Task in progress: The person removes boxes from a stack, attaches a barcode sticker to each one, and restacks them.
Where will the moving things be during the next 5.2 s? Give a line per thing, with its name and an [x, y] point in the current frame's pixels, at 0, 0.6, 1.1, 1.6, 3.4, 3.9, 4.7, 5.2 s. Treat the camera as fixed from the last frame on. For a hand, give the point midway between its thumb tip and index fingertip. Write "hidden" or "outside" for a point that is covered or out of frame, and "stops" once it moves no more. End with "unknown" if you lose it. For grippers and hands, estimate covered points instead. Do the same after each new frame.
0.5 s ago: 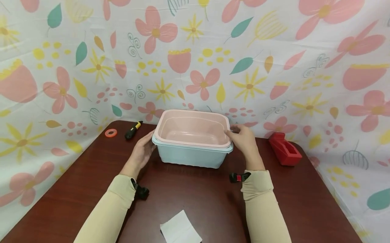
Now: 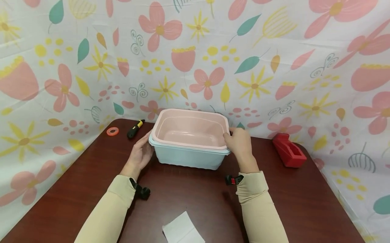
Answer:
nested pink plastic tubs: [191, 130] [189, 127] [190, 125] [191, 125] hidden hidden [256, 147] [259, 148]
light blue plastic bin: [190, 155] [189, 157] [190, 157] [190, 159] [186, 141] [182, 141] stops
left hand: [158, 130] [157, 135] [157, 138] [159, 140] [154, 137] [151, 137] stops
right hand: [232, 133] [233, 123] [234, 118] [236, 115] unknown

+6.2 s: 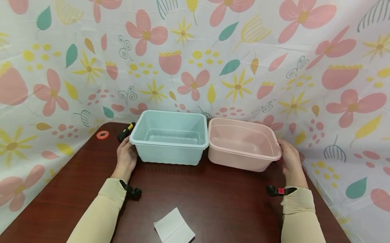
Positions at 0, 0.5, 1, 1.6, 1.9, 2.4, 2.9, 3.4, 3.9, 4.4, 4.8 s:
white sticker backing sheet: [174, 227] [174, 227] [174, 227] [174, 227] [174, 227] [173, 226] [175, 200] [173, 188] [179, 185] [178, 198] [180, 193]
white barcode sticker: hidden hidden hidden hidden hidden hidden hidden hidden [174, 176] [171, 194] hidden
left hand: [140, 136] [138, 138] [139, 149] [179, 201] [181, 212] [180, 216] [179, 189] [172, 174] [174, 176] [182, 176] [184, 180]
right hand: [283, 139] [288, 128] [267, 133] [226, 175] [213, 185] [208, 187] [188, 187] [188, 188] [193, 183] [189, 189] [189, 187]

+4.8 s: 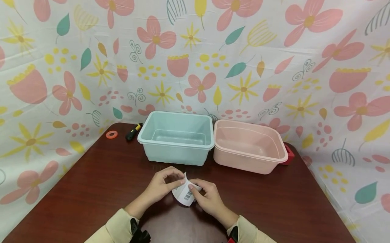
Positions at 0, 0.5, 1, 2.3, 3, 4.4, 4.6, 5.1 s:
white sticker backing sheet: [185, 192] [184, 200] [185, 201] [186, 198] [190, 192] [200, 188] [201, 188] [203, 186]
left hand: [189, 179] [192, 185] [191, 186] [188, 182] [184, 176] [179, 170] stops
right hand: [194, 186] [192, 190] [192, 191] [194, 189] [200, 184] [214, 184] [214, 184] [217, 182]

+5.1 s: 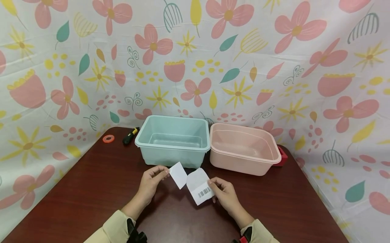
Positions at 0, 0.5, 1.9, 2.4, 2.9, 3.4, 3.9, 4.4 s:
white sticker backing sheet: [200, 187] [202, 186] [211, 196] stops
white barcode sticker: [178, 175] [178, 175] [179, 176] [177, 175] [172, 175] [168, 172] [168, 169] [170, 164]
left hand: [175, 172] [175, 172] [175, 172] [172, 171] [168, 171] [168, 164] [169, 163] [168, 160]
right hand: [213, 183] [215, 182] [220, 186] [213, 180] [180, 183] [181, 172] [181, 167] [184, 164]

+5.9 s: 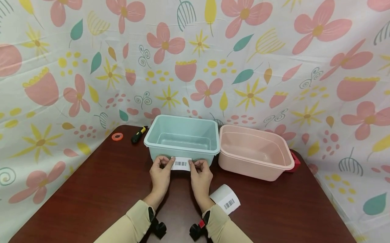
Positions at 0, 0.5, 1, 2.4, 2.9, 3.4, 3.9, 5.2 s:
left hand: [177, 159] [178, 158] [178, 159] [178, 159] [178, 160] [176, 164] [177, 165] [202, 180]
right hand: [198, 163] [199, 163] [199, 163] [200, 164] [197, 163] [197, 165] [198, 166] [238, 187]

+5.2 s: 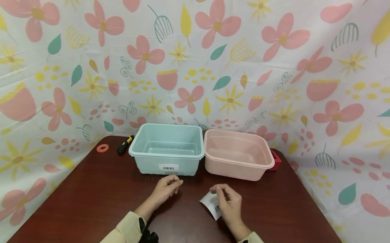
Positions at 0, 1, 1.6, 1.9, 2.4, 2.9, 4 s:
white sticker backing sheet: [211, 205] [214, 203] [203, 203] [198, 200] [198, 194] [198, 195] [200, 202]
left hand: [188, 184] [203, 184] [208, 185] [207, 186] [205, 183] [207, 184] [208, 190]
right hand: [221, 188] [225, 194] [211, 191] [207, 188] [211, 182] [209, 187] [210, 190]

